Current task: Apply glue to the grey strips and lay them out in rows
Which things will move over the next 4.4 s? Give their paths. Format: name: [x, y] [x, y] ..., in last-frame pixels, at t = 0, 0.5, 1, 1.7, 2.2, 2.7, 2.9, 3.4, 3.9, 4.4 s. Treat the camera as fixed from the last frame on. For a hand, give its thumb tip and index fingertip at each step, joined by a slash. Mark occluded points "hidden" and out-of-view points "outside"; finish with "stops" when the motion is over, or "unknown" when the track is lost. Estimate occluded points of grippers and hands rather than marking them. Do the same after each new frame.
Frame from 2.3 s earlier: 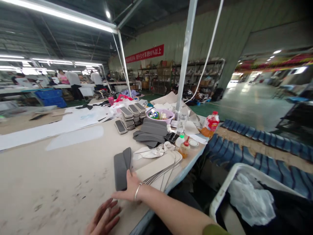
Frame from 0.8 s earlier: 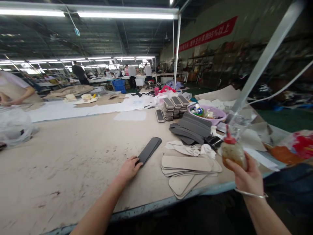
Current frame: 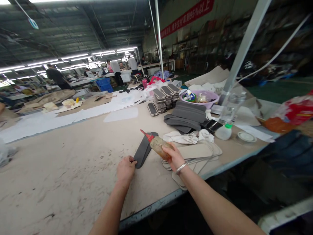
glue bottle with red nozzle: [159, 146] [164, 147] [160, 154] [133, 190] [152, 179] [138, 206] [137, 204] [132, 207] [150, 188] [161, 169]
grey strip: [142, 151] [142, 148] [140, 180] [122, 204] [132, 193] [136, 182] stops
left hand: [135, 161]/[134, 161] [135, 160]/[134, 160] [121, 189]/[120, 185] [125, 194]/[129, 181] [118, 219]/[122, 210] [120, 214]/[125, 210] stops
right hand: [163, 148]/[165, 144] [168, 147]/[170, 144] [164, 159]/[166, 149] [138, 199]/[139, 178] [155, 183]/[161, 167] [143, 212]/[143, 198] [141, 211]/[141, 199] [137, 217]/[134, 204] [153, 194]/[151, 185] [163, 172]/[164, 164]

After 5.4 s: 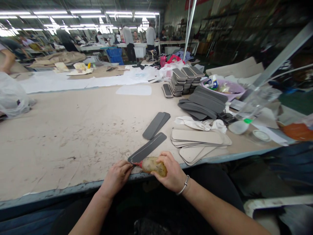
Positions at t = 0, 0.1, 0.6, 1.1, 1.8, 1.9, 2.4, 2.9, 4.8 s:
glue bottle with red nozzle: [153, 166] [155, 164] [178, 146] [159, 158] [178, 138] [181, 140] [173, 147] [189, 139] hidden
grey strip: [148, 148] [147, 148] [147, 149] [147, 149] [148, 148] [148, 148] [147, 148] [111, 125] [140, 107]
left hand: [132, 168]/[134, 168] [132, 168]/[134, 167] [132, 167]/[134, 167] [132, 167]/[134, 167] [133, 167]/[134, 166] [133, 166]/[133, 166] [133, 166]/[134, 167] [88, 114]/[85, 115] [134, 115]/[132, 116]
right hand: [155, 173]/[156, 161] [158, 171]/[159, 160] [179, 150]/[182, 143] [162, 163]/[164, 153] [178, 142]/[182, 135] [181, 143]/[185, 136] [175, 150]/[181, 142] [195, 137]/[196, 134] unknown

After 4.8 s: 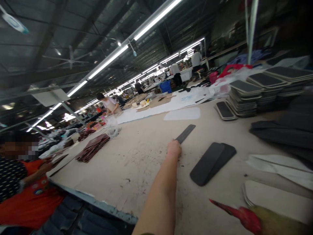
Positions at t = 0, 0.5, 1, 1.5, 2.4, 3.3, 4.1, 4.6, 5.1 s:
glue bottle with red nozzle: hidden outside outside [310, 231] [294, 220] outside outside outside outside
grey strip: [185, 134] [180, 134] stops
grey strip: hidden hidden hidden hidden [211, 160] [202, 174] [228, 174] [243, 160] [210, 203]
left hand: [178, 144]/[176, 145] [179, 143]/[176, 143] [186, 153]/[185, 152] [202, 181]/[200, 172] [201, 178]/[197, 171] [184, 192]/[183, 186] [192, 188]/[187, 183] [211, 178]/[207, 178] [181, 221]/[188, 218]

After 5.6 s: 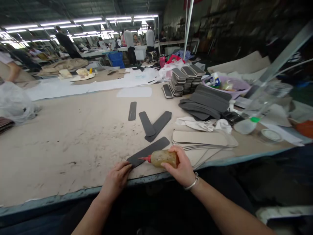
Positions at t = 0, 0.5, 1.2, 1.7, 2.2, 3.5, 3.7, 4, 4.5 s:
glue bottle with red nozzle: [162, 159] [151, 161] [159, 158] [152, 164] [170, 151] [156, 168] [168, 159] [179, 147] [173, 151]
right hand: [165, 164]/[170, 152] [153, 166]/[156, 156] [161, 164]/[162, 155] [157, 171]/[156, 162] [171, 156]/[172, 149] [158, 174]/[159, 164] [169, 164]/[171, 155] [179, 152]/[182, 145] [173, 156]/[175, 148]

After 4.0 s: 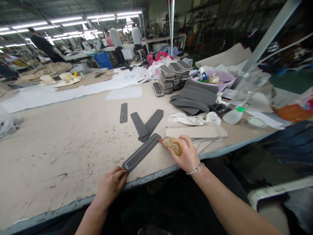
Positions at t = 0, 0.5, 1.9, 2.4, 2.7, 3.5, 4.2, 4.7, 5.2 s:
glue bottle with red nozzle: [171, 145] [165, 149] [171, 145] [183, 134] [185, 135] [185, 138] [182, 140] [185, 136] [185, 135]
grey strip: [142, 153] [142, 152] [143, 153] [121, 156] [85, 122] [118, 115] [116, 114] stops
left hand: [127, 174]/[128, 174] [127, 172]/[128, 174] [127, 173]/[128, 172] [90, 165]/[89, 167] [52, 113]/[51, 116] [119, 125]/[116, 126] [119, 123]/[115, 123] [144, 132]/[141, 129] [137, 134]/[136, 132]
right hand: [171, 150]/[173, 142] [166, 154]/[166, 146] [171, 148]/[173, 140] [188, 136]/[195, 130] [189, 134]/[195, 129] [190, 135]/[193, 130] [187, 137]/[189, 131] [191, 135]/[194, 131] [191, 134]/[194, 131]

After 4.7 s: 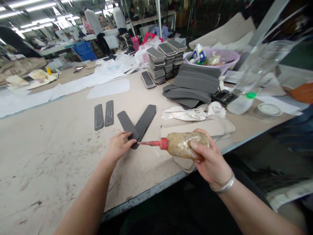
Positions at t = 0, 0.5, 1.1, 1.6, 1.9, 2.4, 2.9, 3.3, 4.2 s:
glue bottle with red nozzle: [185, 145] [184, 144] [161, 174] [133, 196] [141, 188] [163, 158] [150, 179] [136, 192] [167, 153]
grey strip: [127, 125] [129, 123] [138, 160] [139, 161] [139, 161] [137, 165] [138, 161] [136, 161] [136, 163]
left hand: [133, 138]/[129, 133] [125, 141]/[124, 138] [115, 195]/[120, 189] [114, 200]/[120, 194] [114, 199]/[120, 192] stops
right hand: [192, 144]/[196, 135] [193, 143]/[196, 135] [165, 178]/[171, 162] [138, 203]/[134, 194] [149, 193]/[141, 187] [166, 162]/[166, 155] [156, 179]/[158, 170] [139, 202]/[137, 188] [167, 159]/[167, 149]

